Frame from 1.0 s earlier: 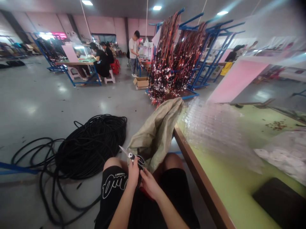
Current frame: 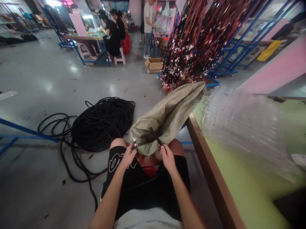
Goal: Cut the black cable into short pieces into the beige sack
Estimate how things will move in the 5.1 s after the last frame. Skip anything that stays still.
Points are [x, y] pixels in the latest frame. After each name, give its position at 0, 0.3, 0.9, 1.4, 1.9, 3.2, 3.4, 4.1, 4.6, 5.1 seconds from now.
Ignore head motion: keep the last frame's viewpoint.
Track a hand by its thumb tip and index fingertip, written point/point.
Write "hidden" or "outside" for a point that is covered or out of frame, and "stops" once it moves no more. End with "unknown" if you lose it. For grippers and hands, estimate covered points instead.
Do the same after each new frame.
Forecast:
black-handled metal shears: [135, 144] [142, 143] [142, 145] [143, 146] [142, 147] [141, 148] [142, 150] stops
long black cable: [159, 141] [160, 142] [158, 144] [157, 147] [158, 145] [154, 147] stops
left hand: [136, 149]/[137, 146] [141, 152]/[141, 150] [143, 156]/[140, 154] [143, 157]/[141, 155] [143, 156]/[140, 160] [142, 156]/[139, 159] [144, 159]/[141, 157] [144, 156]/[141, 157] stops
right hand: [163, 146]/[159, 145] [162, 147]/[160, 144] [161, 148]/[159, 145] [160, 150]/[157, 150] [160, 149]/[158, 151] [157, 149]/[156, 155] [156, 149]/[154, 153] [158, 149]/[156, 149] [159, 146]/[156, 155] [158, 148]/[156, 150]

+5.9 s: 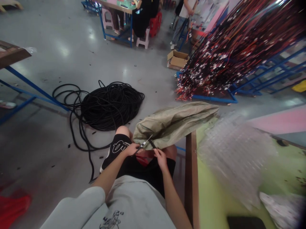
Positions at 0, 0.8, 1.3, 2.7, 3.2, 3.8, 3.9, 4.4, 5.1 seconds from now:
right hand: [155, 149]/[153, 149] [155, 149]/[152, 152] [156, 148]/[153, 157] [156, 148]/[153, 153] [157, 148]/[153, 150] [155, 150]/[154, 148] [154, 150]/[154, 148] [157, 143]/[150, 148] [154, 146]/[154, 144]

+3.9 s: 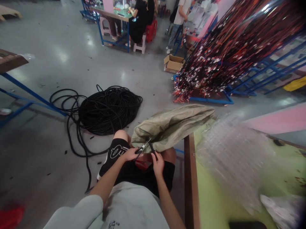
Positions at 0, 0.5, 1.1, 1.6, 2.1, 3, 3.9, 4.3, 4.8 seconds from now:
right hand: [153, 154]/[152, 152] [155, 147]/[148, 152] [153, 150]/[152, 148] [154, 151]/[152, 148] [154, 151]/[152, 149] [154, 153]/[151, 150] stops

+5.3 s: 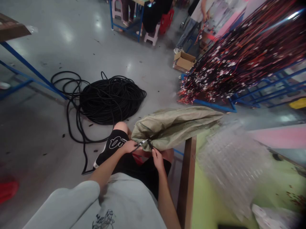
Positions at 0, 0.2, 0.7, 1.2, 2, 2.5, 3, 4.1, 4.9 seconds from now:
right hand: [153, 150]/[151, 147] [153, 150]/[151, 147] [155, 149]/[151, 154] [155, 149]/[151, 155] [151, 151]/[151, 152] [154, 149]/[150, 152] [154, 149]/[149, 151] [150, 151]/[152, 152] [150, 150]/[152, 152]

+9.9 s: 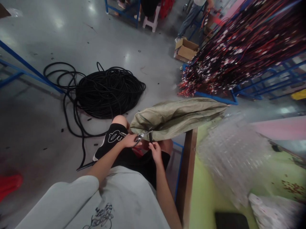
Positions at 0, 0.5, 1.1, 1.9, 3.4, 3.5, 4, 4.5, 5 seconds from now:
right hand: [150, 143]/[150, 145] [153, 142]/[149, 145] [150, 143]/[149, 145] [159, 145]/[155, 151] [153, 143]/[148, 146] [153, 143]/[148, 146] [154, 143]/[148, 147] [154, 143]/[148, 144] [150, 145]/[151, 145]

